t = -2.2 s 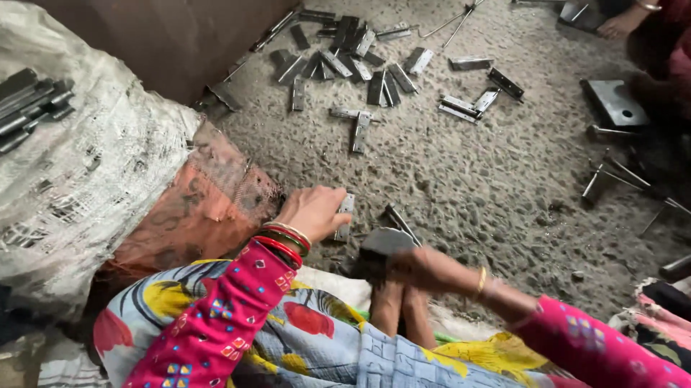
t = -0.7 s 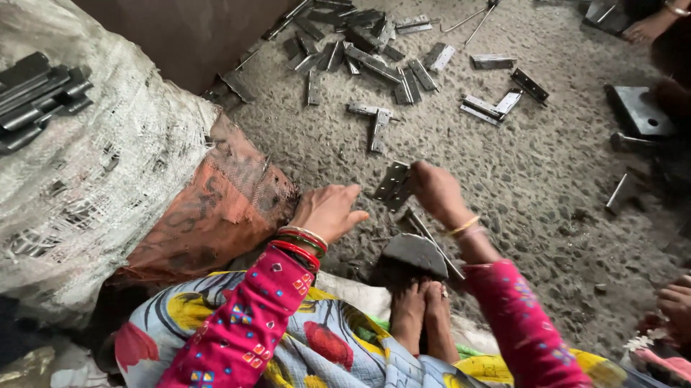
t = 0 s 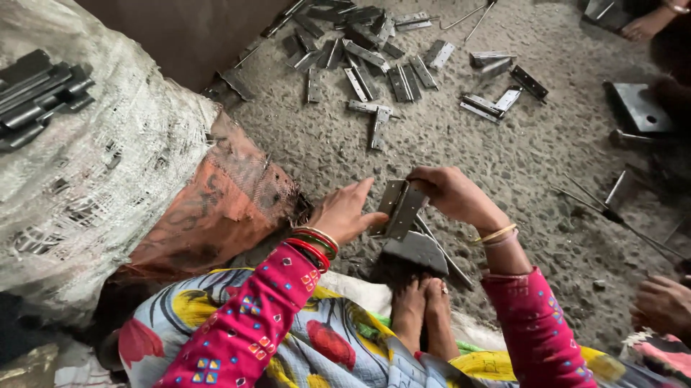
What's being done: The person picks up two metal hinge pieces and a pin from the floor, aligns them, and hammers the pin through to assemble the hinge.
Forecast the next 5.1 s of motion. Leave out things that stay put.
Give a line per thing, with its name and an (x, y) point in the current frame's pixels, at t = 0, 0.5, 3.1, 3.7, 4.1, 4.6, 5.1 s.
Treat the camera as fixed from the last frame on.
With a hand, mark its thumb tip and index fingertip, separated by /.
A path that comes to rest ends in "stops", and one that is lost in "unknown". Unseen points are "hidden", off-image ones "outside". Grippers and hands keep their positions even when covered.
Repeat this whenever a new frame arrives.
left hand: (385, 214)/(369, 179) (391, 206)/(389, 195) outside unknown
right hand: (415, 185)/(408, 179) (410, 205)/(401, 187) unknown

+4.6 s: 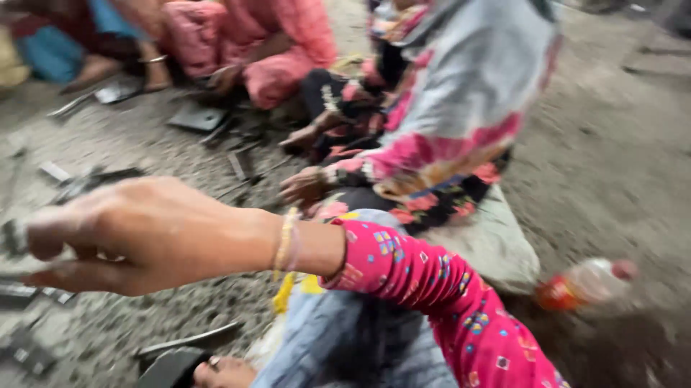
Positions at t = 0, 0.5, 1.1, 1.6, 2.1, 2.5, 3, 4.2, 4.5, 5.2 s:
steel hinge with pin: hidden outside outside outside (28, 367) outside outside outside outside outside
right hand: (60, 278)/(71, 245) (133, 358)/(130, 351) (157, 362)/(161, 348) (62, 377)/(72, 355) (83, 360)/(92, 345) (107, 364)/(110, 355) outside outside outside outside

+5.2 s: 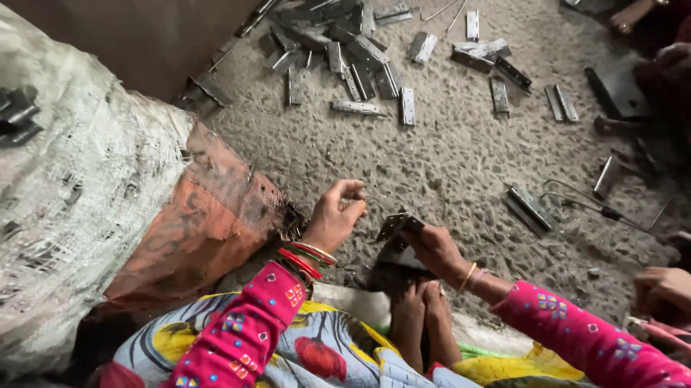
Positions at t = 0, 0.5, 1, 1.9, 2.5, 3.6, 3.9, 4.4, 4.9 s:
steel hinge with pin: (398, 228) (383, 214) (360, 212) (357, 215) (342, 220) (344, 218) (346, 217) (323, 211) (346, 235)
steel hinge with pin: (529, 210) (529, 210) (529, 210) (529, 174) (399, 206) (397, 228) (397, 220) (345, 208) (352, 232)
left hand: (361, 199)/(362, 184) (382, 224)/(373, 209) (346, 192)/(350, 193) (361, 191)/(368, 194) (345, 199)/(353, 197) (343, 195)/(356, 201) (349, 198)/(359, 205) (333, 182)/(353, 188) (353, 202)/(361, 210)
right hand: (403, 233)/(400, 227) (391, 231)/(385, 223) (479, 175)/(488, 179) (538, 161)/(542, 161) (403, 194)/(400, 194) (397, 224)/(396, 214) (400, 204)/(401, 199) (362, 257)/(355, 222) (378, 154)/(382, 133)

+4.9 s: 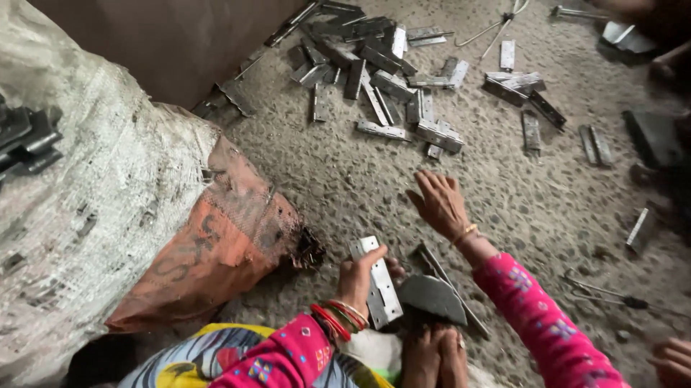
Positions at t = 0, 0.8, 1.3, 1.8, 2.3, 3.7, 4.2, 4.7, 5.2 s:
steel hinge with pin: (371, 283) (371, 269) hidden hidden hidden hidden hidden hidden hidden
steel hinge with pin: (378, 282) (372, 259) (376, 271) (384, 288) (377, 283) (370, 273) (373, 276) (371, 270) (371, 280)
steel hinge with pin: (382, 130) (385, 141) (422, 200) (401, 259) (394, 258) (429, 241) (448, 265) (438, 256) (439, 255)
left hand: (380, 247)/(388, 257) (378, 239)/(386, 245) (381, 247)/(388, 254) (386, 247)/(381, 262) (382, 239)/(380, 243) (370, 234)/(375, 240) (366, 233)/(378, 240) stops
right hand: (409, 195)/(416, 174) (394, 154)/(401, 140) (433, 229)/(433, 228) (413, 291)/(424, 285) (406, 291)/(410, 264) (442, 239)/(430, 232) (447, 267)/(451, 264) (442, 259)/(447, 261) (444, 259)/(446, 256)

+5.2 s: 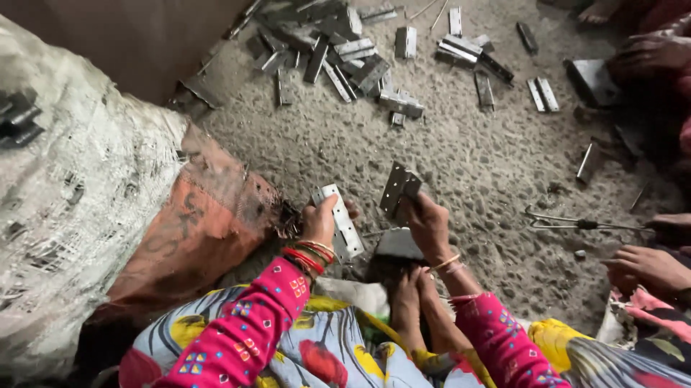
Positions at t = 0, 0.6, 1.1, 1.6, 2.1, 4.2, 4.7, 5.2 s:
steel hinge with pin: (340, 223) (342, 223) (344, 223) (335, 206) (340, 198) hidden hidden hidden
steel hinge with pin: (399, 192) (402, 184) (401, 183) (361, 223) (351, 196) hidden hidden hidden
left hand: (333, 190)/(345, 197) (338, 193)/(350, 200) (342, 185)/(352, 201) (361, 210)/(365, 207) (357, 200)/(355, 185) unknown
right hand: (405, 196)/(407, 194) (407, 187)/(407, 185) (406, 181)/(407, 174) (387, 180)/(383, 178) (359, 231)/(344, 209) unknown

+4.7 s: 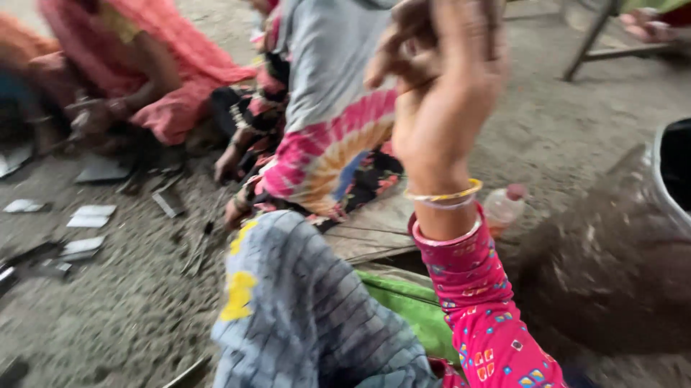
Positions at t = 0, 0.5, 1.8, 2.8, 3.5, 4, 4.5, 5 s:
right hand: (446, 12)/outside outside outside outside outside outside stops

